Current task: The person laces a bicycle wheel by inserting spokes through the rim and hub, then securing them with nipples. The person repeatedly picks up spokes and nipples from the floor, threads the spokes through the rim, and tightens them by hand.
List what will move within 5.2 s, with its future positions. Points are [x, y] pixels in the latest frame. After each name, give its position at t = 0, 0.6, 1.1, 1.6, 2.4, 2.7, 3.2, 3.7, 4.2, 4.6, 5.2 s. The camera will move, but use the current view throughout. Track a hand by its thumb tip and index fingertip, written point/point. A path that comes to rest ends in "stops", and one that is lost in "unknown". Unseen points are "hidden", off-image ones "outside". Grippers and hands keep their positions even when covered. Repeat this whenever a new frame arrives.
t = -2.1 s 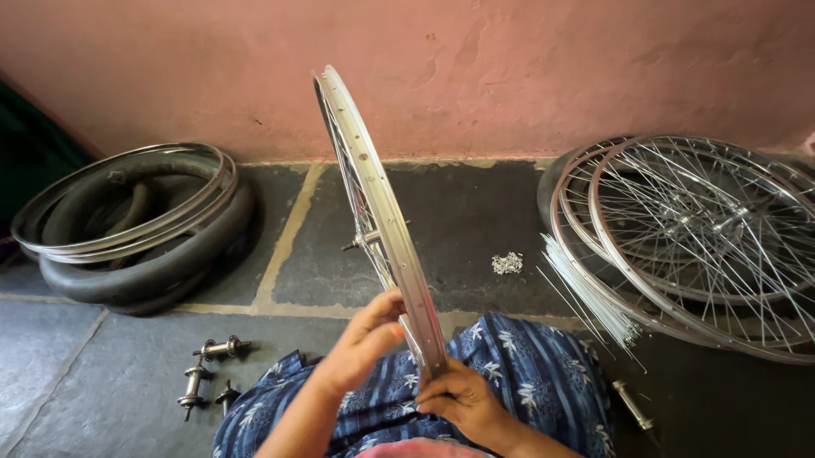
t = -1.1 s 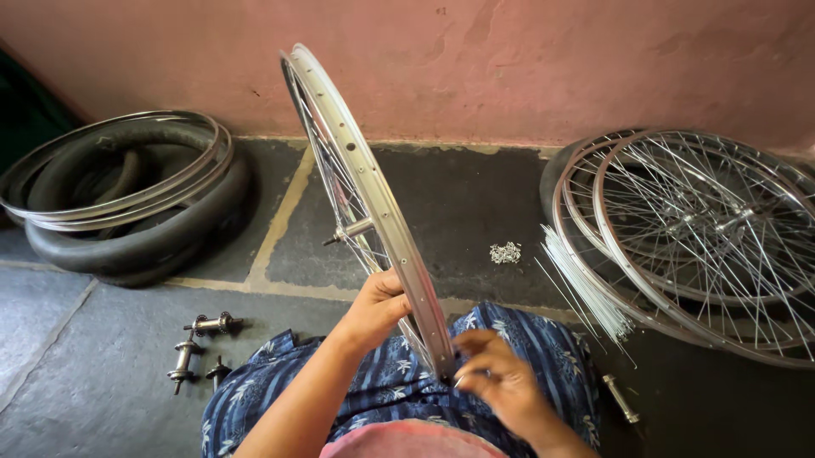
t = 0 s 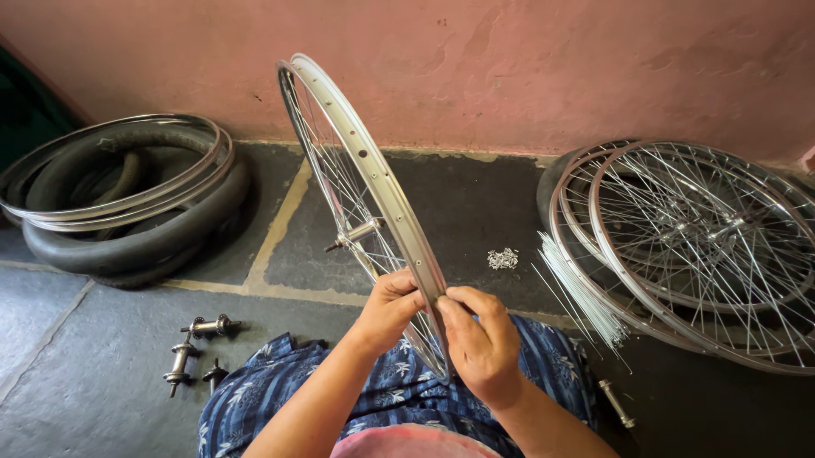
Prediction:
silver spoked bicycle wheel: [364, 226] [365, 225] [365, 226] [367, 227] [369, 227] [369, 224] [371, 223] [369, 219] [330, 213] [332, 210] [343, 206]
left hand: [430, 295]/[438, 296] [430, 294]/[436, 294] [429, 295]/[436, 296] [432, 298]/[441, 301] [433, 300]/[440, 304] [431, 300]/[440, 302] [437, 302]/[442, 301] [399, 293]/[409, 275] [256, 322]/[242, 274] [240, 318]/[230, 268] [242, 319]/[234, 265]
right hand: [448, 309]/[444, 296] [446, 308]/[443, 296] [443, 315]/[438, 301] [447, 325]/[440, 308] [438, 355]/[468, 325] [440, 354]/[467, 322] [440, 353]/[467, 319] [421, 355]/[446, 314] [366, 343]/[351, 331] [418, 301]/[413, 290] [417, 326]/[410, 313]

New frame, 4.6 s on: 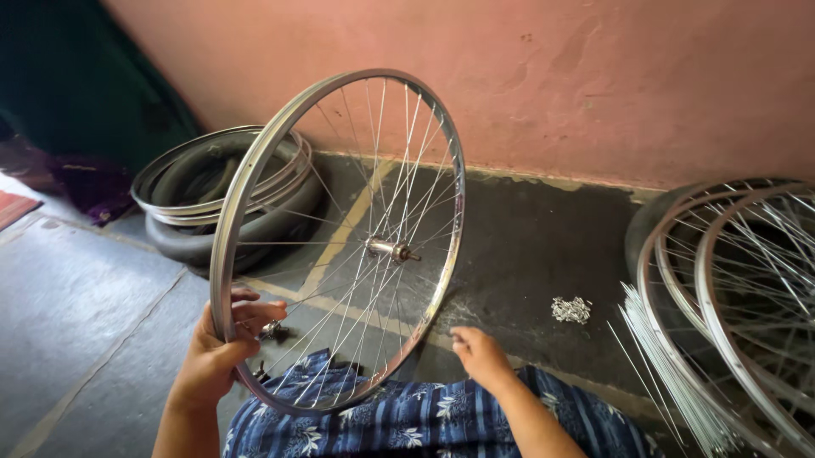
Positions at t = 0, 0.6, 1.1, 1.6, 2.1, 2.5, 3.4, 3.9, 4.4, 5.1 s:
silver spoked bicycle wheel: [363, 246] [374, 242] [379, 241] [377, 240] [362, 244] [361, 250] [410, 233] [425, 213] [407, 214] [346, 240]
left hand: [252, 349]/[252, 296] [250, 352]/[252, 296] [248, 352]/[250, 297] [232, 344]/[229, 286] [202, 333]/[199, 293] [203, 330]/[194, 296] [293, 246]/[251, 152] [394, 138]/[405, 82] [459, 152]/[425, 140] [379, 125]/[331, 120]
right hand: [456, 346]/[453, 333] [449, 377]/[444, 359] [451, 382]/[447, 363] [452, 384]/[448, 365] [452, 386]/[448, 367] [452, 386]/[448, 367] [450, 389]/[446, 372] [577, 374]/[586, 357] [684, 440]/[695, 439] [700, 437]/[710, 440]

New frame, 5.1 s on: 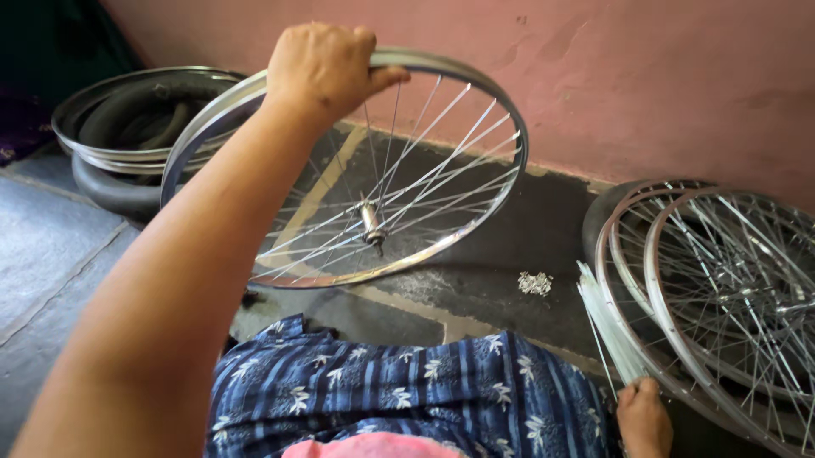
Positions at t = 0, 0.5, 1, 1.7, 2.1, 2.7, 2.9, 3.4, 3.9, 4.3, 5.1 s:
silver spoked bicycle wheel: [358, 193] [324, 191] [319, 197] [317, 197] [319, 196] [351, 196] [380, 198] [372, 203] [376, 206] stops
thin metal spoke: [601, 343] [392, 278] [376, 276] [357, 244] [349, 224] [352, 210] [360, 215] [427, 223] [417, 239] [428, 239] [440, 254]
left hand: [408, 79]/[354, 67] [341, 73]/[289, 59] [359, 81]/[311, 66] [352, 85]/[300, 72] [355, 85]/[302, 72] [359, 62]/[350, 73] [404, 59]/[403, 72] [373, 84]/[385, 44] [371, 88]/[366, 22] [386, 92]/[389, 26] [369, 93]/[374, 26]
right hand: [627, 384]/[633, 386] [454, 364]/[437, 327] [422, 361]/[408, 324] [387, 321]/[383, 286] [372, 277]/[363, 244] [441, 363]/[440, 340] [486, 384]/[489, 367] [463, 322]/[464, 305] [439, 262]/[435, 262] [453, 253]/[450, 252] [461, 268]/[460, 269]

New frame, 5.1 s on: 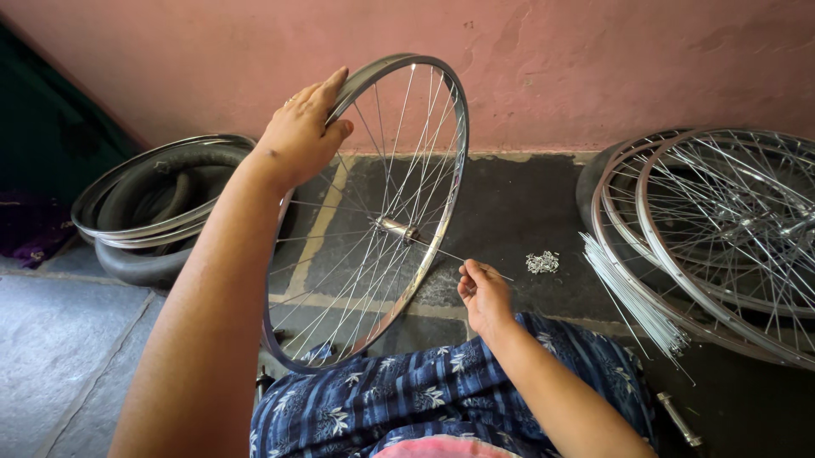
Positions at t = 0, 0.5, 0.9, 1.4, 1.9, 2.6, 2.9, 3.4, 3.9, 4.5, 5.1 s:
silver spoked bicycle wheel: [379, 221] [371, 221] [368, 222] [374, 230] [388, 234] [388, 235] [378, 236] [365, 235] [366, 232] [368, 225] [344, 224]
thin metal spoke: [448, 254] [470, 262] [425, 280] hidden hidden [401, 202] [391, 189] [381, 203] hidden hidden hidden
left hand: [348, 125]/[339, 68] [329, 126]/[318, 71] [325, 122]/[311, 77] [333, 143]/[338, 96] [360, 156]/[367, 106] [347, 176]/[352, 94] [322, 181]/[319, 96] [292, 215]/[294, 172] [334, 292]/[294, 237] [311, 335]/[304, 278] [267, 329]/[276, 297]
right hand: [471, 263]/[471, 264] [496, 272]/[495, 273] [444, 309]/[444, 305] [370, 203]/[359, 180] [372, 182]/[368, 163] [389, 177]/[384, 172] [362, 114]/[362, 131] [374, 165]/[365, 171] [359, 229]/[351, 232] [475, 265]/[472, 259] [556, 260]/[561, 250]

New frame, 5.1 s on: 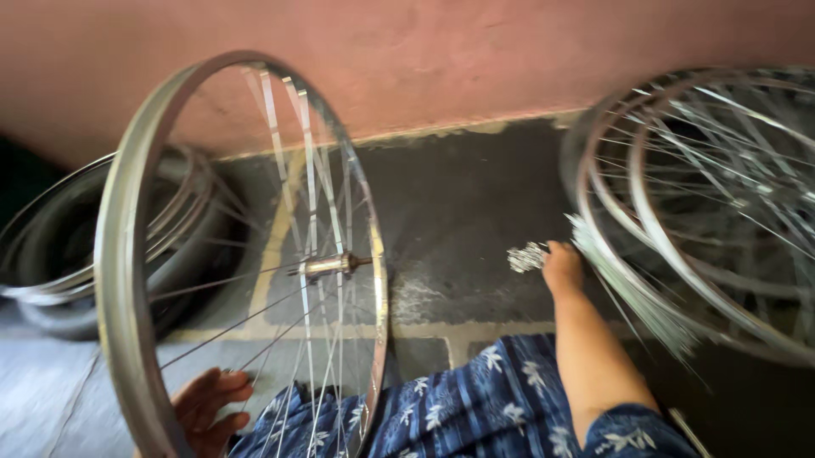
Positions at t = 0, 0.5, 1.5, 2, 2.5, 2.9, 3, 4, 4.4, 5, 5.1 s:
silver spoked bicycle wheel: [283, 265] [289, 250] [287, 277] [310, 322] [312, 323] [319, 318] [321, 320] [290, 358] [292, 353] [295, 349] [297, 343]
small metal spoke nipple: hidden hidden [493, 293] hidden hidden hidden hidden [397, 449] [403, 453] outside [410, 451]
left hand: [193, 427]/[210, 371] [213, 429]/[196, 340] [261, 426]/[257, 341] outside/[394, 404] [386, 403]/[397, 397] [403, 403]/[413, 398] [403, 413]/[413, 407] [406, 395]/[420, 378] [409, 394]/[422, 380] [412, 402]/[426, 381] [412, 397]/[428, 384]
right hand: [544, 251]/[548, 238] [542, 239]/[545, 242] [498, 299]/[494, 291] outside outside outside outside outside outside outside outside

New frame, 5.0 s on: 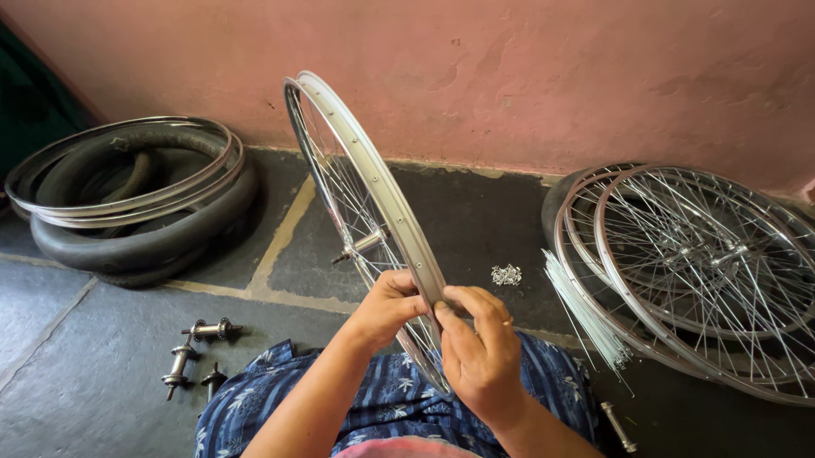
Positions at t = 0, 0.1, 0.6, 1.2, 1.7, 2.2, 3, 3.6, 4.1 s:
silver spoked bicycle wheel: [371, 239] [370, 238] [372, 238] [373, 238] [374, 240] [374, 238] [378, 238] [373, 236] [305, 239]
left hand: [430, 302]/[439, 295] [430, 300]/[440, 297] [433, 299]/[441, 302] [431, 302]/[441, 306] [434, 303]/[447, 311] [417, 288]/[413, 276] [398, 246]/[401, 232] [377, 245]/[378, 215] [267, 302]/[222, 237]
right hand: [444, 317]/[439, 303] [445, 321]/[439, 305] [436, 375]/[461, 336] [436, 374]/[449, 342] [436, 375]/[444, 349] [436, 375]/[441, 346] [436, 372]/[438, 350] [421, 380]/[427, 341] [389, 363]/[394, 348]

